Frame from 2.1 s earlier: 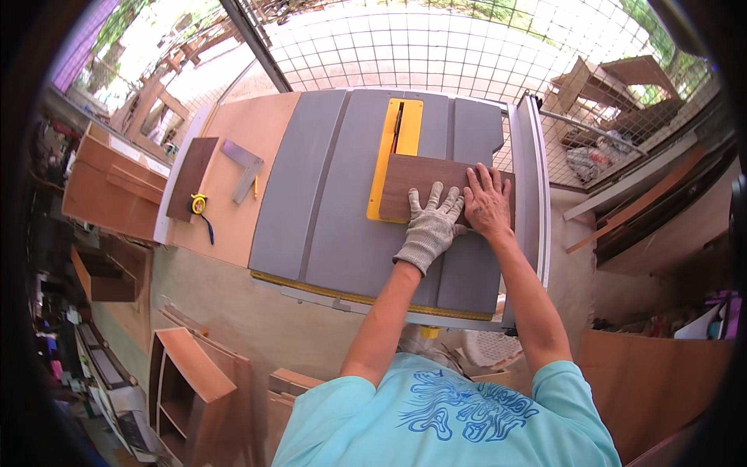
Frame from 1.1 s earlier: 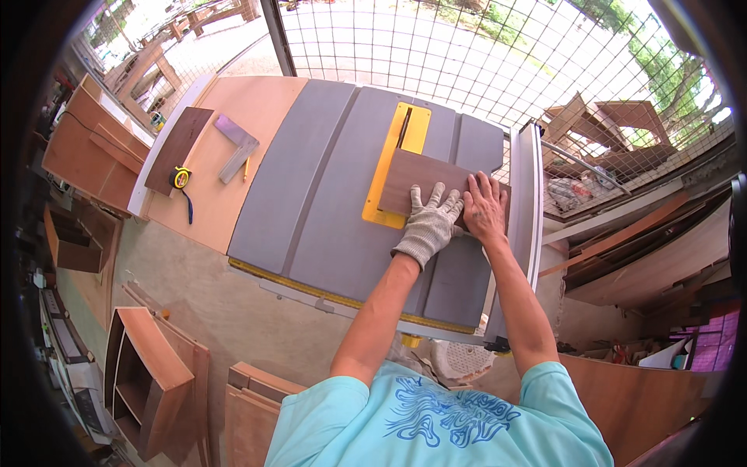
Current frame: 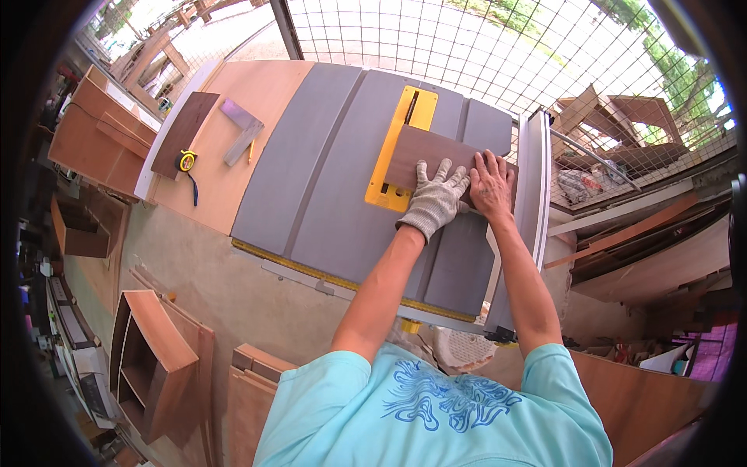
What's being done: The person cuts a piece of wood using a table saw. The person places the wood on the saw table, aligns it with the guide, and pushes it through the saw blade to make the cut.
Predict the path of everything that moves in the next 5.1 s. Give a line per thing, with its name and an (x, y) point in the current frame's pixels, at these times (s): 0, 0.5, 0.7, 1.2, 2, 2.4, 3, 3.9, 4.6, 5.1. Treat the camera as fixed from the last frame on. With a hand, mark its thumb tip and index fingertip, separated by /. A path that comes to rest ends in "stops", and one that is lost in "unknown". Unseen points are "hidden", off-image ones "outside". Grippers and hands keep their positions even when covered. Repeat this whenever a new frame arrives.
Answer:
dark brown wooden board: (451, 169) (452, 170) (451, 171) (443, 205) (434, 238) (450, 232) (453, 243) (434, 244) (438, 251) (433, 248)
left hand: (467, 208)/(467, 175) (466, 209)/(464, 175) (466, 211)/(464, 177) (455, 247)/(455, 211) (432, 296)/(436, 278) (360, 307)/(359, 306) (309, 263)/(310, 254) (303, 276)/(304, 272) (285, 352)/(284, 347) (297, 352)/(297, 348)
right hand: (474, 173)/(480, 155) (470, 163)/(478, 149) (468, 163)/(477, 150) (461, 196)/(471, 181) (453, 231)/(460, 217) (457, 233)/(477, 222) (454, 232)/(474, 216) (436, 237)/(462, 223) (437, 243)/(464, 229) (430, 240)/(458, 225)

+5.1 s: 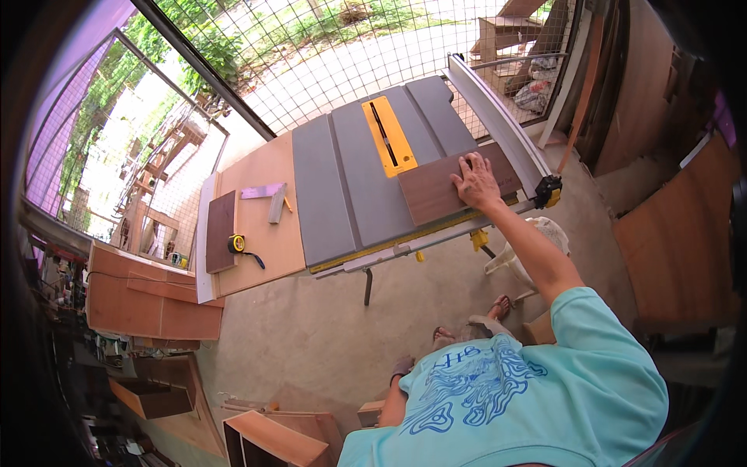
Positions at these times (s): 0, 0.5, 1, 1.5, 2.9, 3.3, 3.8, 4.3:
dark brown wooden board: (460, 183) (456, 184) (463, 187) (483, 213) (463, 187) (450, 192) (466, 192) (461, 193)
left hand: (416, 363)/(415, 361) (407, 327)/(404, 330) (466, 228)/(478, 227) (439, 226)/(453, 214) (470, 251)/(472, 261) (421, 251)/(416, 250) (426, 264)/(421, 259) (418, 265)/(409, 263)
right hand: (454, 178)/(464, 158) (451, 176)/(461, 156) (470, 197)/(454, 156) (508, 216)/(495, 208) (462, 171)/(458, 157) (450, 195)/(446, 173) (461, 199)/(462, 176) (454, 202)/(455, 178)

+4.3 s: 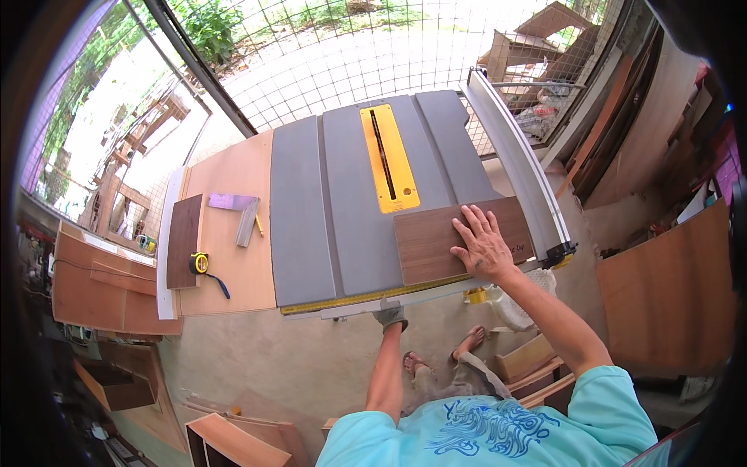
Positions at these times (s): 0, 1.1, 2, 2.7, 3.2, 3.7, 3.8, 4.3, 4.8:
left hand: (397, 295)/(386, 290) (409, 303)/(399, 297) (407, 287)/(397, 281) (411, 283)/(407, 279) (412, 294)/(409, 291) (364, 409)/(366, 414) (371, 409)/(371, 415) (389, 377)/(388, 382) (372, 406)/(369, 403)

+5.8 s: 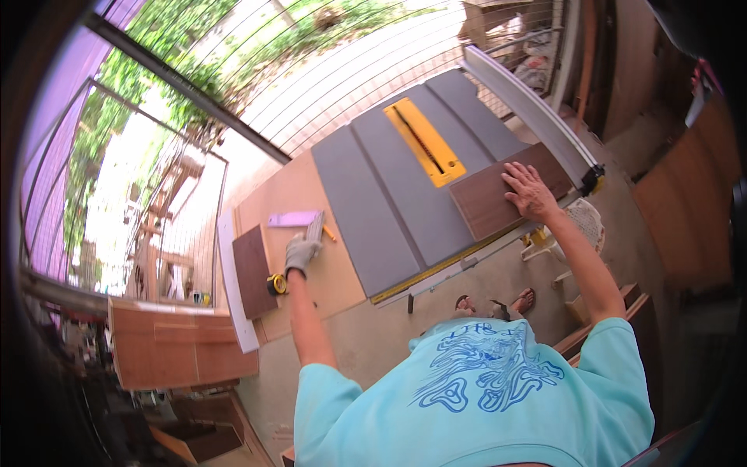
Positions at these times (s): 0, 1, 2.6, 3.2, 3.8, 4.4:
metal try square: (303, 221) (396, 138) (397, 132) (405, 131) (402, 133) (392, 137)
left hand: (321, 244)/(314, 241) (396, 172)/(391, 164) (385, 167)/(378, 151) (377, 187)/(362, 170) (397, 173)/(385, 161) (382, 163)/(381, 159)

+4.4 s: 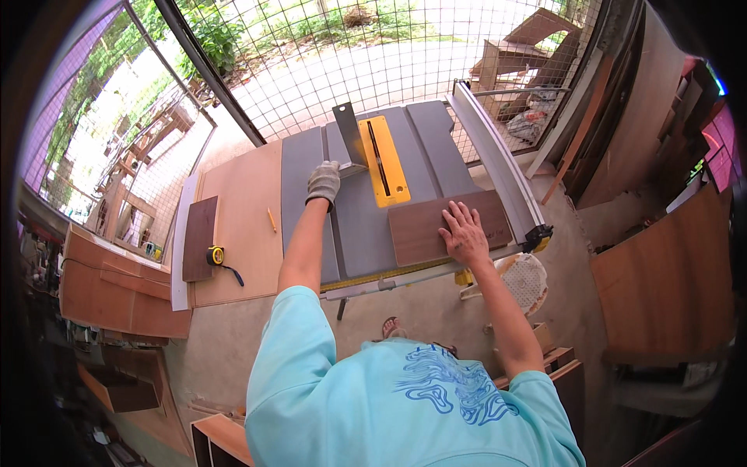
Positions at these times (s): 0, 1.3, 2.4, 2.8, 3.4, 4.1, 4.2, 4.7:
metal try square: (354, 148) (356, 139) (349, 122) (346, 123) (305, 135) (306, 145) (303, 155) (240, 234)
left hand: (335, 170)/(336, 167) (340, 164)/(340, 157) (336, 146)/(335, 139) (331, 149)/(328, 146) (366, 128)/(352, 133) (321, 157)/(309, 153) (319, 171)/(309, 166) (247, 260)/(239, 245)

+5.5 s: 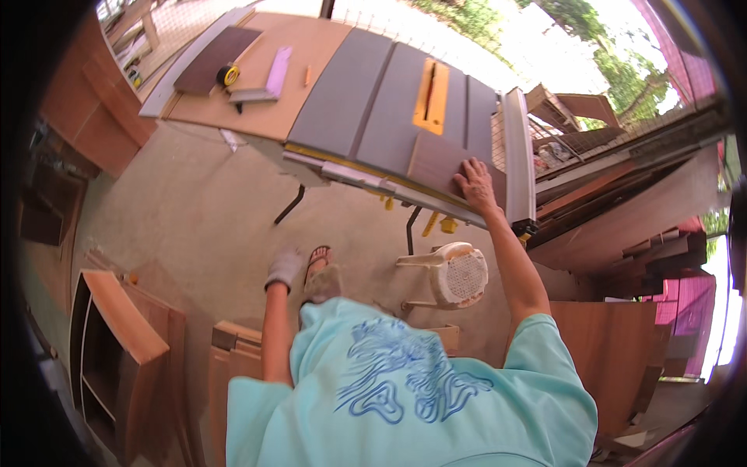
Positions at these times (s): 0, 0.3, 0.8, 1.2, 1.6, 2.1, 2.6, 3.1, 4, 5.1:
dark brown wooden board: (459, 172) (448, 166) (475, 182) (455, 177) (453, 183) (455, 184) (460, 185) (460, 150) (461, 159) (460, 152)
left hand: (304, 252)/(299, 251) (279, 289)/(276, 291) (333, 195)/(332, 191) (363, 225)/(365, 221) (391, 223)/(393, 220) (387, 204)/(391, 196) (431, 208)/(444, 195) (435, 172)/(444, 159) (431, 187)/(436, 162) (436, 175)/(443, 156)
right hand: (460, 178)/(467, 161) (449, 171)/(456, 155) (475, 184)/(480, 167) (462, 190)/(471, 176) (447, 182)/(456, 168) (452, 185)/(458, 171) (459, 188)/(465, 174) (458, 155)/(464, 143) (471, 149)/(473, 139) (466, 140)/(466, 130)

